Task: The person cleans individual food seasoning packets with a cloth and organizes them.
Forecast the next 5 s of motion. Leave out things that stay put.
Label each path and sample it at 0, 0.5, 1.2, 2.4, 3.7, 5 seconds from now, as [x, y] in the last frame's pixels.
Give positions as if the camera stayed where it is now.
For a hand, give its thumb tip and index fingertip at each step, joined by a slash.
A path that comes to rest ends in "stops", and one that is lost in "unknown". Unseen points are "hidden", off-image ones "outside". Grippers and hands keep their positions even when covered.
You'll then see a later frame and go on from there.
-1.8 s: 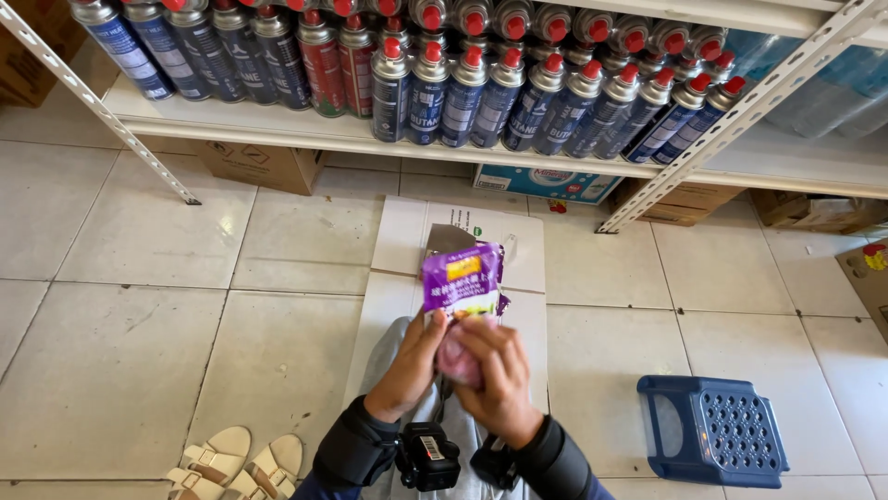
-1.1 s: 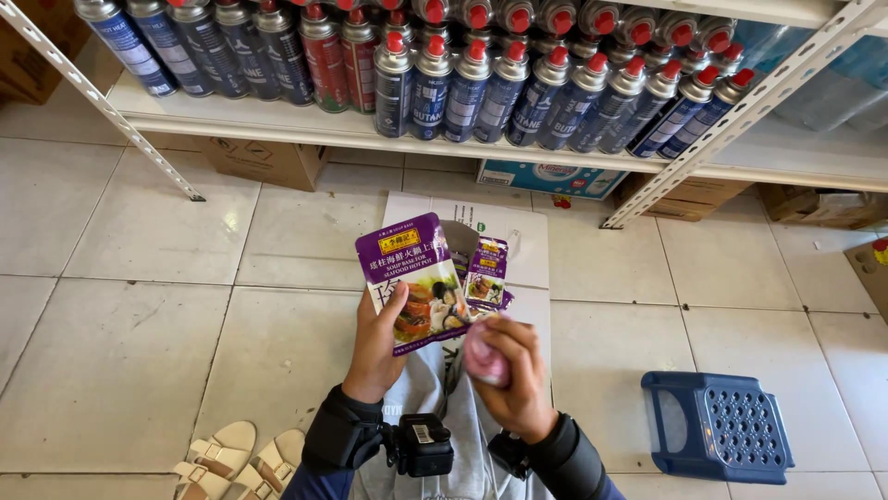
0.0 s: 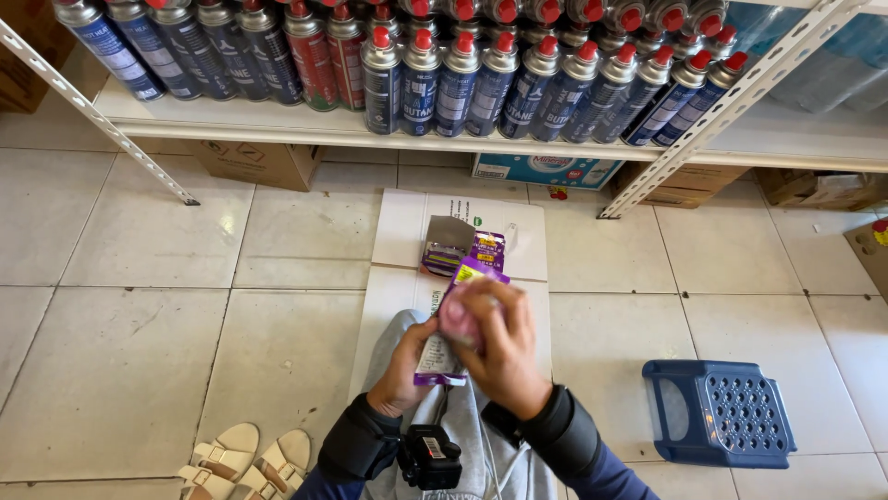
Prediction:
pink cloth: [461, 314] [481, 293] [463, 304] [467, 304] [443, 326] [526, 324]
purple soup base packet: [452, 331] [450, 328] [445, 331] [445, 333] [457, 316] [458, 292]
left hand: [429, 317]/[462, 311] [420, 324]/[455, 314] [410, 317]/[453, 312] [413, 316]/[461, 315] [403, 304]/[458, 305] [440, 304]/[450, 281]
right hand: [456, 339]/[463, 297] [469, 311]/[480, 273] [457, 327]/[460, 286] [467, 322]/[469, 281] [444, 340]/[445, 302] [506, 325]/[527, 292]

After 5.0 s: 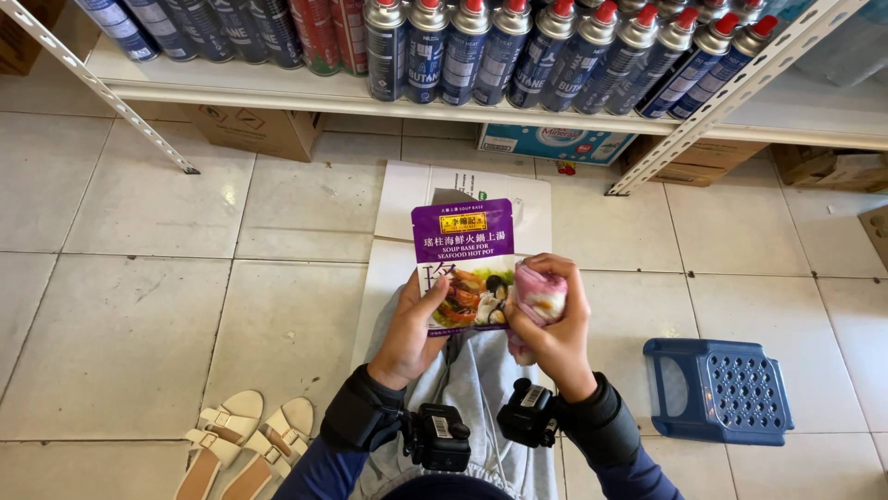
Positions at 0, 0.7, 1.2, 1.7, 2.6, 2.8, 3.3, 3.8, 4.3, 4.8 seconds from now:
pink cloth: [537, 300] [451, 324] [471, 295] [495, 270] [460, 313] [447, 340] [457, 328] [478, 321] [490, 332] [525, 313]
purple soup base packet: [466, 267] [473, 266] [483, 267] [471, 293] [465, 271] [453, 264] [473, 274] [443, 257] [456, 259] [463, 263]
left hand: [447, 280]/[458, 255] [430, 274]/[481, 276] [435, 286]/[481, 281] [439, 290]/[474, 270] [416, 277]/[462, 268] [403, 270]/[456, 267] [423, 280]/[473, 277] [394, 267]/[448, 255] stops
right hand: [516, 301]/[538, 268] [452, 343]/[452, 299] [466, 312]/[469, 276] [483, 288]/[491, 250] [462, 330]/[462, 292] [445, 354]/[443, 318] [450, 345]/[454, 303] [471, 341]/[471, 302] [479, 348]/[479, 309] [514, 326]/[522, 293]

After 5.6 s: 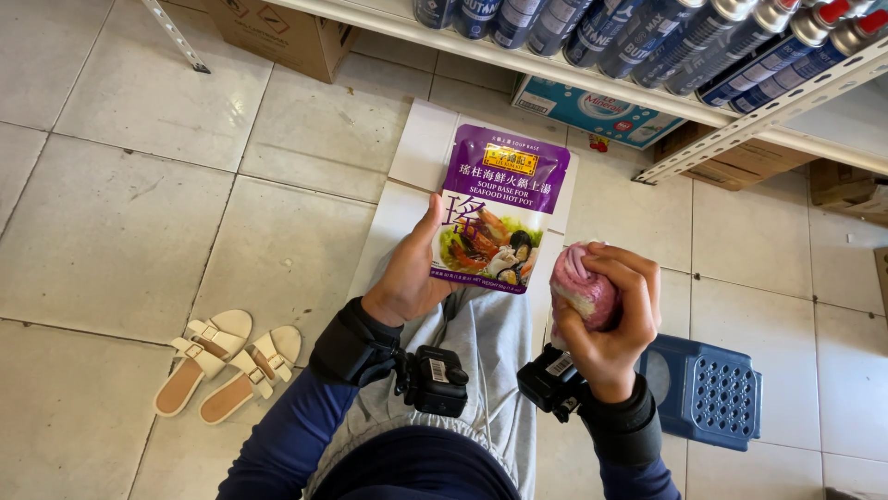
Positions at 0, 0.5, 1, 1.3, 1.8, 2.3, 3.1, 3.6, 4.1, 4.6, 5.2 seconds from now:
pink cloth: [583, 287] [522, 286] [511, 270] [529, 241] [516, 215] [508, 200] [479, 213] [488, 198] [542, 196] [568, 231] [495, 245]
purple soup base packet: [498, 211] [527, 246] [484, 243] [508, 224] [500, 207] [504, 189] stops
purple soup base packet: hidden hidden hidden hidden [465, 169] [465, 169] [462, 184] [466, 176] [509, 171] [502, 218] [505, 221]
left hand: [431, 196]/[489, 200] [478, 241]/[519, 259] [479, 242]/[485, 230] [496, 227]/[488, 210] [501, 235]/[496, 208] [493, 205]/[486, 195] [441, 187]/[435, 191] [458, 172]/[452, 182] [489, 146]/[478, 163] [496, 216]/[511, 221] [464, 183]/[519, 204]
right hand: [572, 300]/[590, 262] [515, 303]/[529, 262] [501, 279]/[508, 246] [525, 236]/[528, 218] [509, 215]/[516, 203] [500, 207]/[508, 189] [470, 206]/[476, 200] [480, 206]/[482, 179] [531, 207]/[539, 166] [540, 251]/[586, 198] [484, 271]/[510, 218]

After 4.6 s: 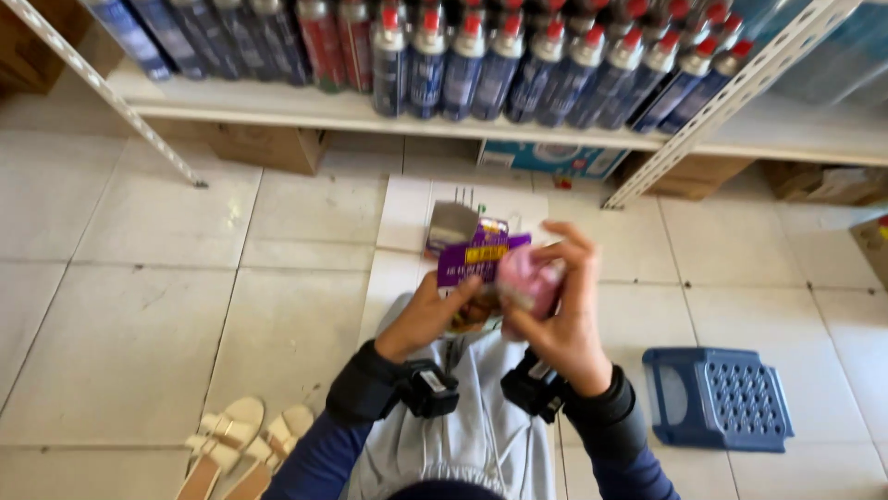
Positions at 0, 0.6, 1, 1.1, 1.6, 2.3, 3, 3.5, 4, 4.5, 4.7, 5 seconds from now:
pink cloth: [527, 283] [475, 307] [499, 278] [488, 288] [490, 283] [458, 333] [473, 344] [484, 299] [469, 301] [490, 328] [515, 320] [490, 330]
purple soup base packet: [479, 282] [479, 285] [477, 306] [479, 304] [476, 317] [479, 298] [465, 299] [459, 305] [460, 312] [432, 286] [439, 284] [461, 295]
left hand: [474, 281]/[489, 282] [440, 262]/[490, 267] [449, 272]/[497, 276] [450, 272]/[497, 274] [446, 280]/[495, 280] [442, 269]/[486, 255] [430, 268]/[471, 246] [433, 284]/[468, 282] [432, 290]/[476, 294] [409, 267]/[435, 262] [416, 263]/[434, 258] [452, 278]/[463, 281]
right hand: [511, 303]/[533, 255] [473, 330]/[480, 283] [490, 297]/[492, 257] [483, 304]/[483, 265] [482, 305]/[485, 265] [451, 344]/[456, 317] [472, 350]/[477, 325] [480, 318]/[485, 281] [462, 321]/[465, 282] [486, 347]/[487, 312] [501, 331]/[512, 299] [475, 347]/[490, 315]

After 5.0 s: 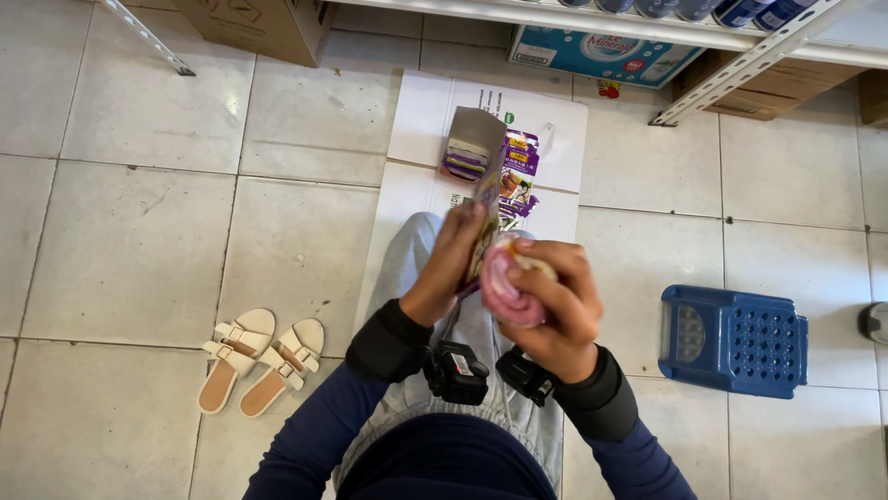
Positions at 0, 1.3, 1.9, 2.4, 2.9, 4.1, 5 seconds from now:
pink cloth: [511, 285] [471, 300] [483, 295] [541, 231] [490, 259] [487, 271] [526, 235]
purple soup base packet: [481, 229] [468, 221] [471, 223] [486, 249] [471, 225] [484, 243] [476, 273]
left hand: [473, 208]/[486, 210] [414, 204]/[480, 213] [419, 212]/[484, 219] [459, 236]/[503, 247] [420, 212]/[479, 215] [440, 236]/[493, 241] [452, 272]/[491, 245]
right hand: [491, 299]/[514, 269] [454, 319]/[455, 291] [469, 311]/[468, 291] [510, 246]/[530, 212] [472, 278]/[484, 249] [472, 290]/[475, 252] [510, 263]/[520, 216]

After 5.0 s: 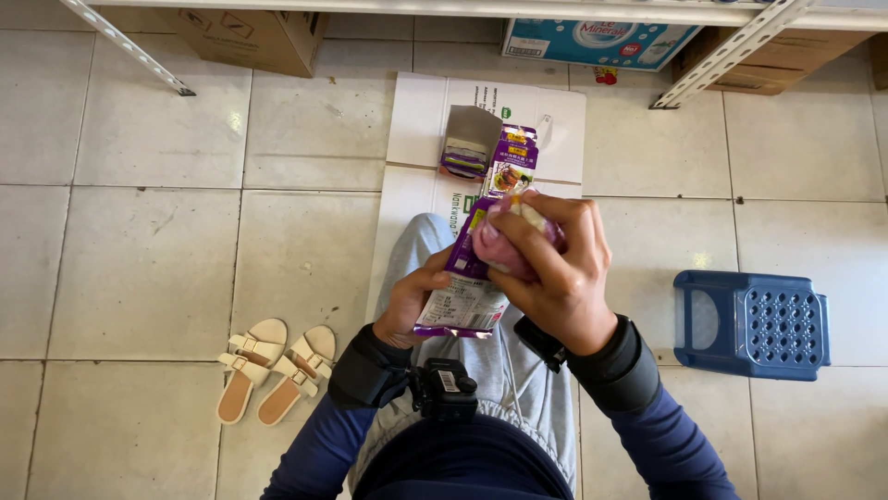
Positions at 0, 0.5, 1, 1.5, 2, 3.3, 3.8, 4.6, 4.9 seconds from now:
pink cloth: [509, 236] [498, 247] [502, 267] [520, 233] [549, 187] [482, 189] [501, 191] [580, 159] [524, 151]
purple soup base packet: [470, 271] [473, 283] [470, 256] [490, 227] [515, 180] [511, 165] [511, 165] hidden hidden
purple soup base packet: hidden hidden hidden hidden [455, 159] [458, 158] [466, 161] [491, 153] [479, 143]
left hand: [442, 275]/[482, 242] [465, 257]/[494, 236] [430, 235]/[464, 213] [485, 221]/[501, 194] [512, 195]/[518, 165] [443, 172]/[433, 170] [450, 168]/[450, 160] [478, 144]/[494, 146] [457, 136]/[491, 133]
right hand: [497, 265]/[499, 218] [490, 269]/[490, 226] [489, 288]/[492, 249] [502, 221]/[508, 194] [534, 182]/[540, 170] [468, 187]/[474, 177] [484, 187]/[489, 177] [560, 152]/[609, 104] [516, 160]/[560, 109]

